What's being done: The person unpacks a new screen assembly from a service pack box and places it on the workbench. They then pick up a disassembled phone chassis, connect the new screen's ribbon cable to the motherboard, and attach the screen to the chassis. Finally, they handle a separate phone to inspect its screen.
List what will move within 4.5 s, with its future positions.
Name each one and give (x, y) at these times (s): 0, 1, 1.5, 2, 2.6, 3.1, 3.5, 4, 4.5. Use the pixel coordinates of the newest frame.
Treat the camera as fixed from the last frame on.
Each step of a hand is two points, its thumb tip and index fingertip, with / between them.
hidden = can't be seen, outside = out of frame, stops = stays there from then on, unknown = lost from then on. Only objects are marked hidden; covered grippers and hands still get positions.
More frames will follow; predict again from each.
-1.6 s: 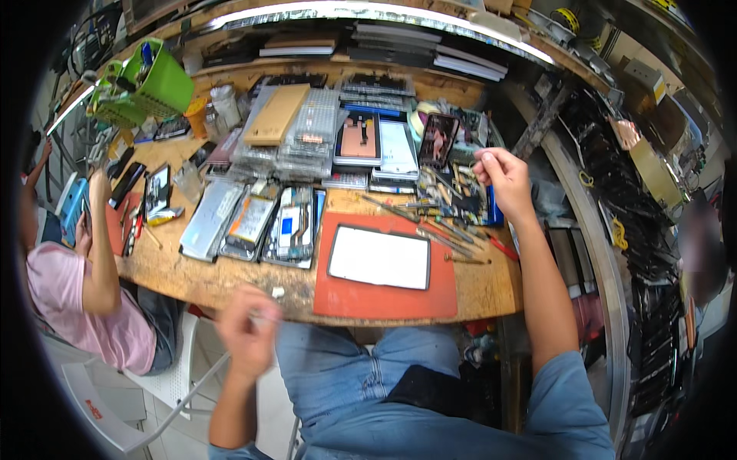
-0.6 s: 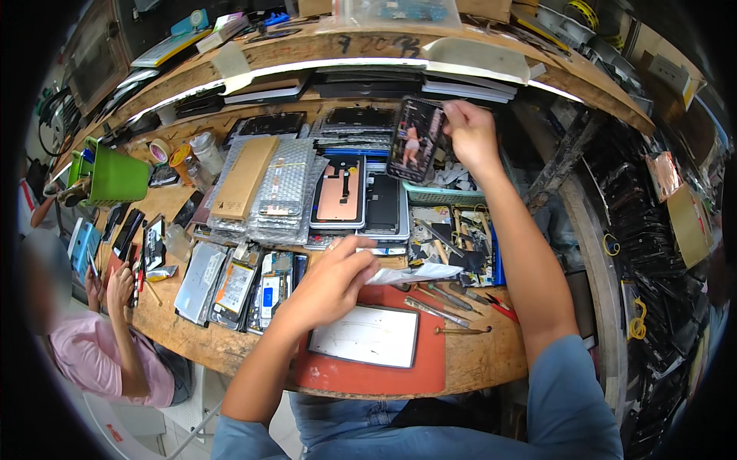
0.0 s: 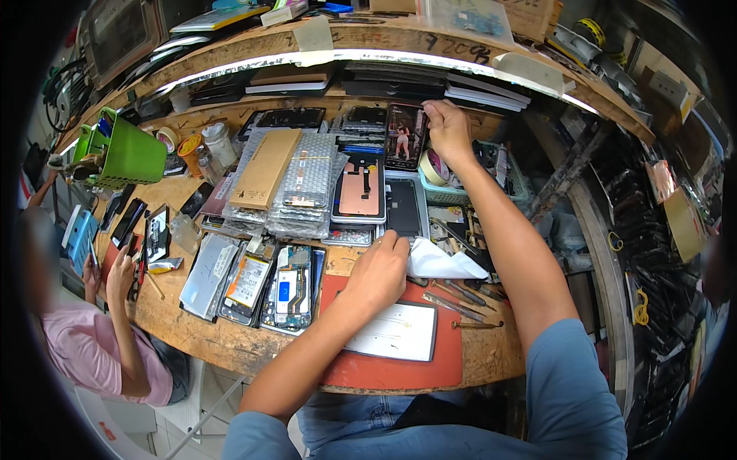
thin white plastic sheet: (440, 261) (437, 256) (434, 258) (432, 258) (437, 247) (437, 246) (454, 285) (589, 356) (562, 449)
left hand: (396, 264)/(399, 252) (401, 264)/(400, 251) (398, 267)/(396, 253) (398, 265)/(395, 253) (404, 264)/(402, 258) (391, 256)/(390, 253) (406, 268)/(411, 269) (385, 233)/(389, 236) (391, 247)/(392, 246)
right hand: (426, 107)/(423, 105) (422, 118)/(420, 118) (417, 111)/(413, 109) (419, 117)/(417, 111) (417, 127)/(420, 119) (468, 192)/(462, 187) (489, 279)/(486, 280) (604, 382)/(613, 375) (588, 437)/(614, 425)

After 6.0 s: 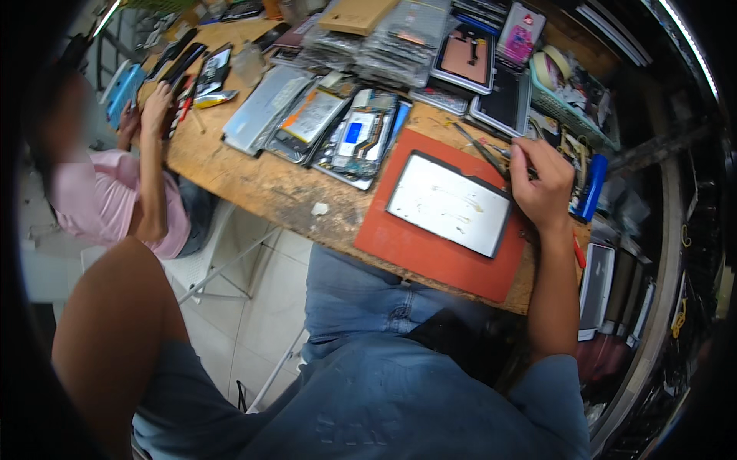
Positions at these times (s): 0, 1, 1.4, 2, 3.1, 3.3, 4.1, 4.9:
white panel with black frame: (449, 204) (449, 204) (451, 206) (474, 218) (588, 191) (577, 164) (594, 158) (590, 149)
left hand: outside (265, 213)/(269, 219) (321, 187)/(320, 180) (279, 188)/(283, 187) (291, 180)/(293, 180) (294, 181)/(295, 177) (295, 182)/(297, 176) (300, 185)/(297, 195)
right hand: (518, 151)/(518, 147) (526, 163)/(526, 157) (478, 255)/(499, 187) (481, 273)/(527, 209) (587, 232)/(626, 185) (583, 208)/(615, 163) (582, 184)/(605, 134) (572, 176)/(590, 115)

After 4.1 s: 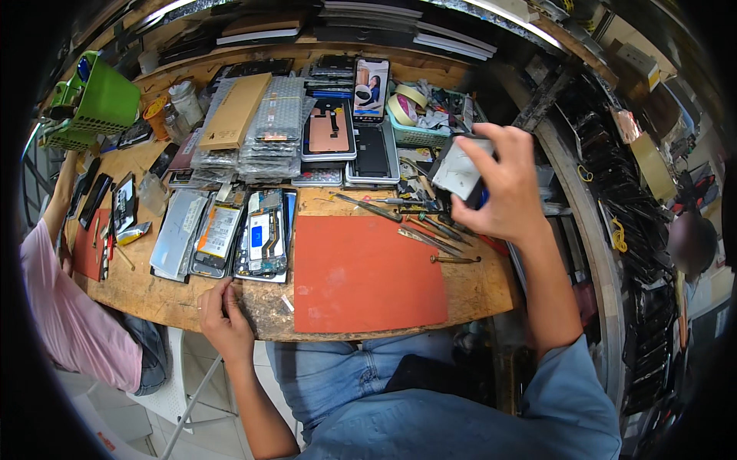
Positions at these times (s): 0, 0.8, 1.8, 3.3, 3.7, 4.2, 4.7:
white panel with black frame: (463, 168) (457, 162) (339, 250) (255, 214) stops
left hand: (227, 289)/(227, 283) (232, 290)/(233, 300) (228, 290)/(231, 294) (208, 279)/(214, 278) (199, 285)/(199, 285) (324, 356)/(315, 338) (205, 267)/(200, 244)
right hand: (465, 193)/(465, 143) (454, 190)/(446, 135) (368, 293)/(382, 233) (399, 95)/(398, 96) (391, 90)/(397, 100) (388, 88)/(387, 96) (373, 96)/(374, 99)

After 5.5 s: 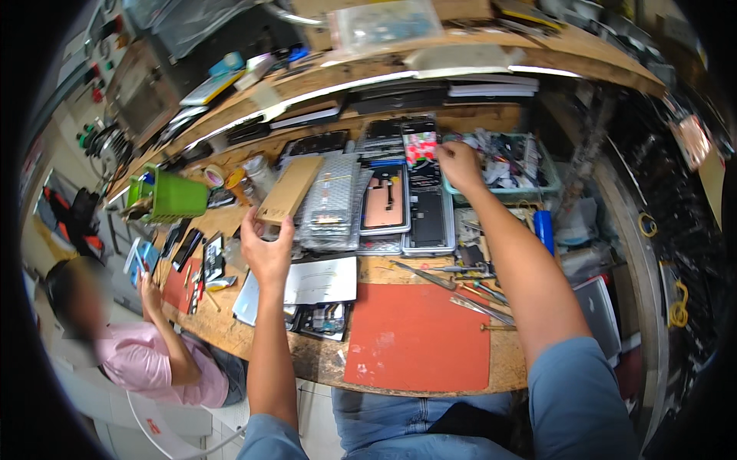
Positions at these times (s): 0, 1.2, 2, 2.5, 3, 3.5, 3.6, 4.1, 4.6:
brown cardboard service pack box: (289, 190) (413, 355) (406, 382) (389, 375) (459, 364) (413, 387) (403, 384) (339, 414) (411, 376)
left hand: (286, 218)/(252, 208) (368, 354)/(367, 337) (351, 372)/(357, 360) (330, 395)/(335, 387) (389, 364)/(395, 354) (347, 395)/(353, 389) (335, 401)/(339, 394) (277, 409)/(273, 395) (347, 353)/(345, 343)
right hand: (436, 148)/(436, 151) (439, 370)/(416, 324) (464, 381)/(433, 385) (435, 370)/(430, 343) (506, 365)/(511, 331) (463, 383)/(460, 361) (449, 381)/(444, 360) (390, 433)/(396, 418) (465, 408)/(473, 398)

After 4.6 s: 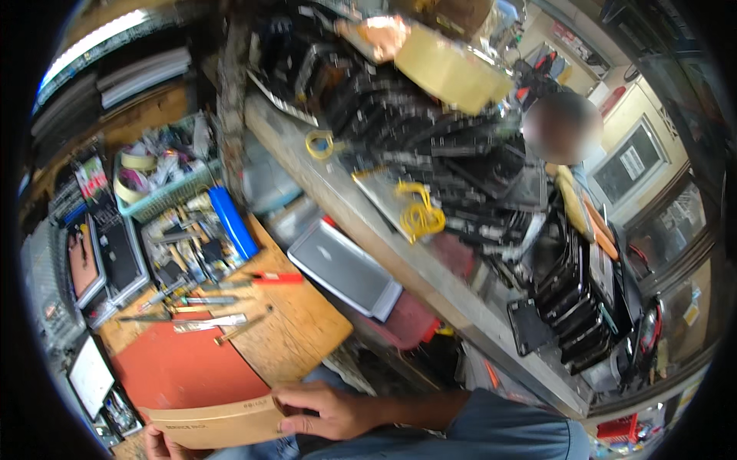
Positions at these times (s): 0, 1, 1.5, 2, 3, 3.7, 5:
brown cardboard service pack box: (217, 423) (200, 423) (241, 357) (194, 384) (189, 287) stops
translucent anti-static bag: hidden hidden (173, 353) (125, 409) (155, 384) (184, 398) (169, 254)
copper-backed phone screen with ribbon cable: hidden hidden hidden (130, 405) (158, 385) (187, 399) (161, 399)
left hand: (166, 433)/(160, 424) (155, 459)/outside (165, 366)/(176, 377) (103, 413)/(115, 422) (122, 418)/(82, 387) (117, 399)/(127, 387) (118, 418)/(126, 407)
right hand: (278, 426)/(280, 412) (250, 404)/(234, 390) (288, 381)/(279, 317) (243, 408)/(194, 364) (208, 390)/(192, 381) (230, 411)/(213, 395) (236, 306)/(225, 281)

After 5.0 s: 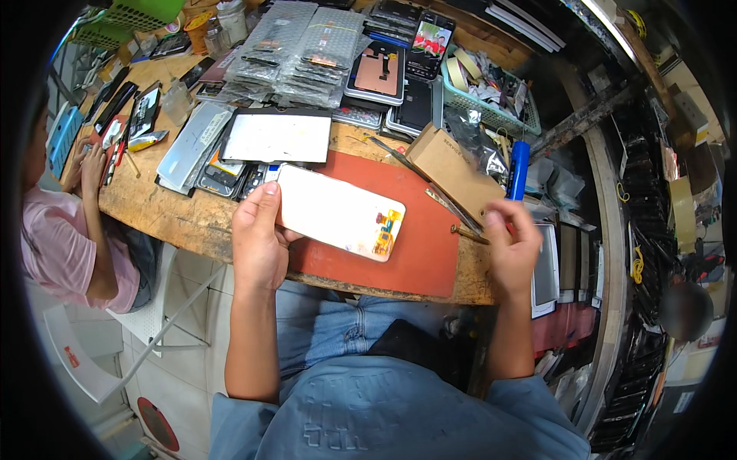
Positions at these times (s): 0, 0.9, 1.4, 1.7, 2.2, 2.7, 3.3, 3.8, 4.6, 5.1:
copper-backed phone screen with ribbon cable: (340, 213) (365, 232) stops
left hand: (271, 183)/(293, 186) (369, 292)/(377, 274) (362, 298)/(372, 278) (329, 283)/(335, 269) (362, 284)/(368, 269) (302, 261)/(311, 248) (369, 372)/(389, 362) (292, 295)/(309, 311) (198, 328)/(206, 329) (105, 377)/(105, 364)
right hand: (486, 217)/(493, 197) (409, 248)/(408, 239) (398, 277)/(396, 268) (394, 277)/(394, 267) (388, 275)/(395, 271) (410, 262)/(402, 247) (398, 284)/(388, 271) (451, 348)/(456, 334) (562, 262)/(534, 201) (378, 236)/(368, 228)

